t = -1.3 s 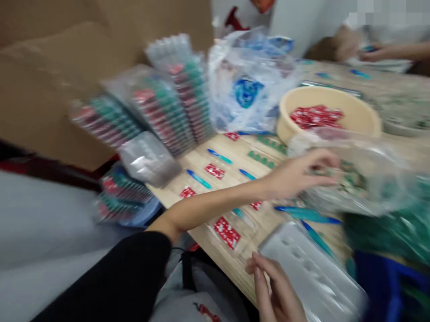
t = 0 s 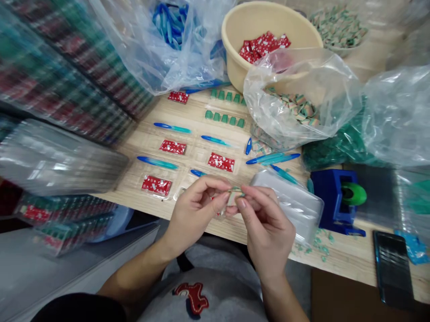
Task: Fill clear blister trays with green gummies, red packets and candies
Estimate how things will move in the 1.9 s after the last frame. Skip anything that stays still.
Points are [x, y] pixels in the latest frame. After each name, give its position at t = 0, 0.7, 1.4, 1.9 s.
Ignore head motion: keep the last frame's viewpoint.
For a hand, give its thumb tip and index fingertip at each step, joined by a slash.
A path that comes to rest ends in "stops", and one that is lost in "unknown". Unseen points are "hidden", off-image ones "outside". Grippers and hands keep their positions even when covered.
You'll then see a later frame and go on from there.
stack of green and beige candies: [235, 191] [226, 201] [216, 201] [193, 198]
left hand: [230, 191]/[228, 190] [225, 211]/[224, 201] [213, 205]/[211, 199] [187, 198]/[186, 192]
right hand: [240, 199]/[239, 186] [229, 206]/[226, 197] [225, 206]/[222, 198] [208, 214]/[205, 203]

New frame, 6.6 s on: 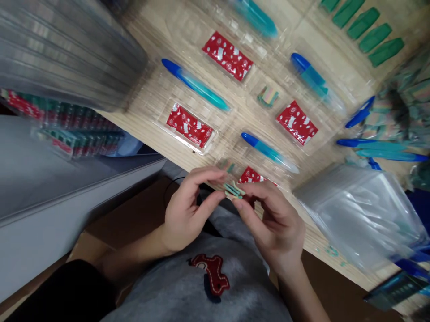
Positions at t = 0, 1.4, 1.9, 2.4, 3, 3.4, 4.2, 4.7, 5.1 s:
stack of green and beige candies: [234, 191] [224, 166] stops
left hand: [220, 190]/[226, 180] [217, 173]/[224, 166] [218, 178]/[225, 170] [217, 176]/[223, 168] [251, 172]/[267, 155] unknown
right hand: [233, 198]/[231, 191] [289, 168]/[280, 156] unknown

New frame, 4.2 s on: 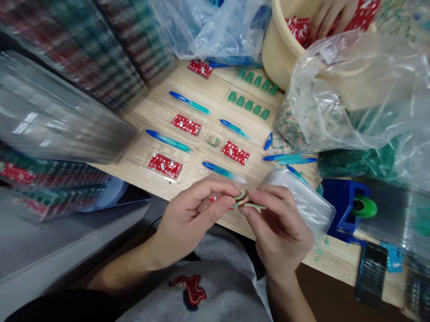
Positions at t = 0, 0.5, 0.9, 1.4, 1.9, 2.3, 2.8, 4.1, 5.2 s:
stack of green and beige candies: [243, 200] [239, 198] [235, 200] [210, 185] [202, 181] [203, 182] [230, 195] [219, 197] [143, 163]
left hand: [237, 195]/[240, 197] [235, 193]/[235, 197] [224, 196]/[233, 198] [206, 186]/[204, 183] [199, 182]/[194, 179] [198, 182]/[195, 179] [225, 195]/[227, 192] [215, 201]/[218, 199] [137, 167]/[141, 161]
right hand: [239, 206]/[246, 195] [239, 210]/[253, 188] [237, 207]/[278, 175] [304, 133]/[303, 111] unknown

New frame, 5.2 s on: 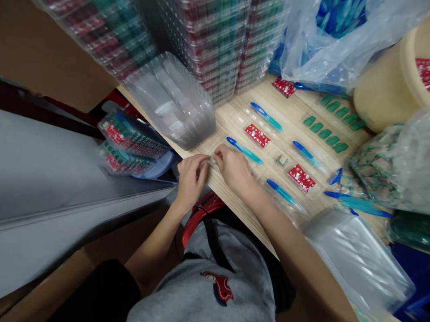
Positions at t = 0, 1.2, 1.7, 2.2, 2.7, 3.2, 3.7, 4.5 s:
stack of green and beige candies: hidden hidden hidden hidden outside [382, 229] [358, 236] [299, 198]
left hand: [207, 164]/[209, 159] [209, 163]/[212, 158] [224, 167]/[230, 165] [237, 173]/[240, 172] [239, 174]/[243, 173] [378, 231]/[358, 217] [346, 231]/[348, 225] [308, 202]/[289, 196]
right hand: [216, 157]/[211, 156] [258, 168]/[249, 152] [397, 161]/[400, 165] [393, 166]/[383, 161] outside [391, 234]/[403, 237] [358, 242]/[367, 240] [387, 173]/[394, 172]

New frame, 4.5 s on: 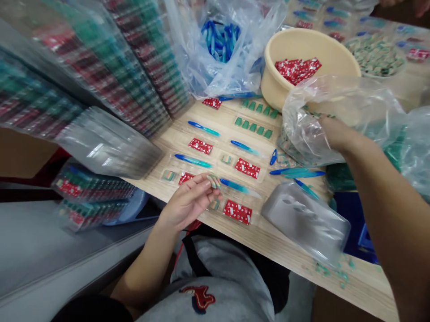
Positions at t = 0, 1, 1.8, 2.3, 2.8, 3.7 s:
stack of green and beige candies: [214, 182] [253, 178] [236, 185] [243, 190] [252, 195] [178, 137]
left hand: [214, 182]/[213, 183] [244, 181]/[240, 170] [225, 185]/[222, 176] [235, 188]/[229, 179] [244, 193]/[241, 184] [180, 136]/[178, 131]
right hand: [302, 139]/[304, 137] [274, 168]/[272, 167] [299, 132]/[302, 124] [322, 130]/[315, 130] [257, 188]/[260, 174] [266, 196]/[264, 180]

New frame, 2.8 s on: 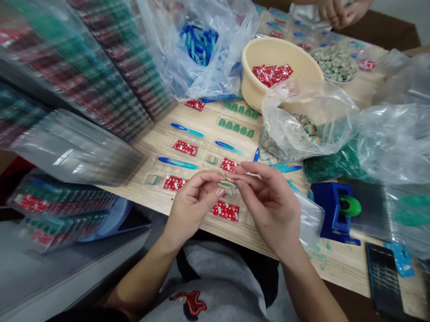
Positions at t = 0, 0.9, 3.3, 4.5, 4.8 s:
stack of green and beige candies: [227, 185] [161, 137] [166, 139] stops
left hand: [226, 188]/[223, 180] [163, 138]/[160, 133] [178, 190]/[188, 177] unknown
right hand: [238, 182]/[239, 168] [249, 190]/[246, 175] unknown

